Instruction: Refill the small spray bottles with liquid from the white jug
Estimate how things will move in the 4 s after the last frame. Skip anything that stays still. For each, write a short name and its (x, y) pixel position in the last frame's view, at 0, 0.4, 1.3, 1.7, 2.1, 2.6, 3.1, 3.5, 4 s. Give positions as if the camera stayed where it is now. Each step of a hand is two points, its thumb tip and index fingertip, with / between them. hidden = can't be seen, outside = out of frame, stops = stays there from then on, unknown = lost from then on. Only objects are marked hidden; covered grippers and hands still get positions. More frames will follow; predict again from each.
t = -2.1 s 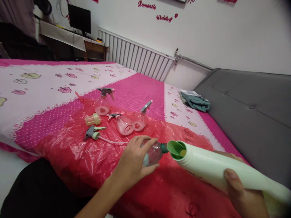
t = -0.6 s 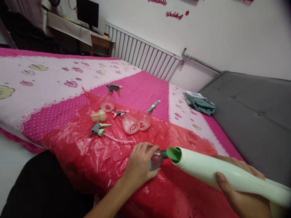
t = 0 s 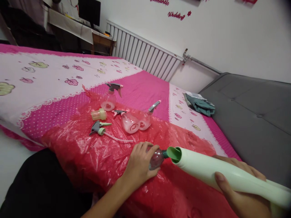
white jug with green spout: (227, 176) (227, 175) (227, 174) (226, 173) (227, 173) (227, 172) (225, 172) stops

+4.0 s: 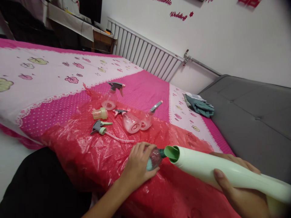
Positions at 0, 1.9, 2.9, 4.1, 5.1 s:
white jug with green spout: (226, 173) (213, 171) hidden (212, 167) hidden
clear green spray bottle: (152, 159) (155, 148) (153, 150) (152, 150) (144, 145)
left hand: (155, 166)/(156, 148) (160, 155)/(161, 139) (158, 158)/(159, 140) (152, 148)/(151, 137) (144, 149)/(134, 128)
right hand: (215, 168)/(213, 158) (207, 156)/(204, 157) unknown

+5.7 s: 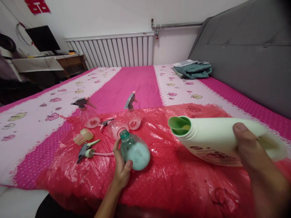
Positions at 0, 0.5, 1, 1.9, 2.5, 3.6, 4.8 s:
white jug with green spout: (226, 142) (228, 141) (224, 142) (217, 143) (210, 143) (207, 145) (208, 145)
clear green spray bottle: (135, 153) (139, 153) (142, 152) (137, 153) (131, 162) (130, 165) (132, 162)
left hand: (130, 158)/(117, 138) (141, 162)/(126, 141) (149, 163)/(138, 140) (138, 162)/(130, 144) (127, 173)/(126, 152) (126, 178)/(125, 152) (132, 170)/(127, 149)
right hand: (231, 125)/(224, 127) (233, 124)/(227, 126) (226, 125)/(223, 127) (214, 129)/(217, 131) (195, 132)/(196, 130) (189, 137)/(192, 137) (189, 136)/(192, 136)

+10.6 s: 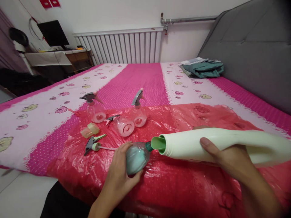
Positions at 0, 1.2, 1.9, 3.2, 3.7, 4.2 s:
white jug with green spout: (220, 146) (220, 146) (220, 146) (210, 147) (211, 144) (213, 141)
left hand: (137, 164)/(133, 144) (137, 165)/(134, 145) (137, 165)/(133, 145) (138, 172)/(133, 148) stops
right hand: (200, 136)/(201, 134) (199, 136)/(200, 134) (198, 136)/(200, 137) (202, 137)/(210, 134) unknown

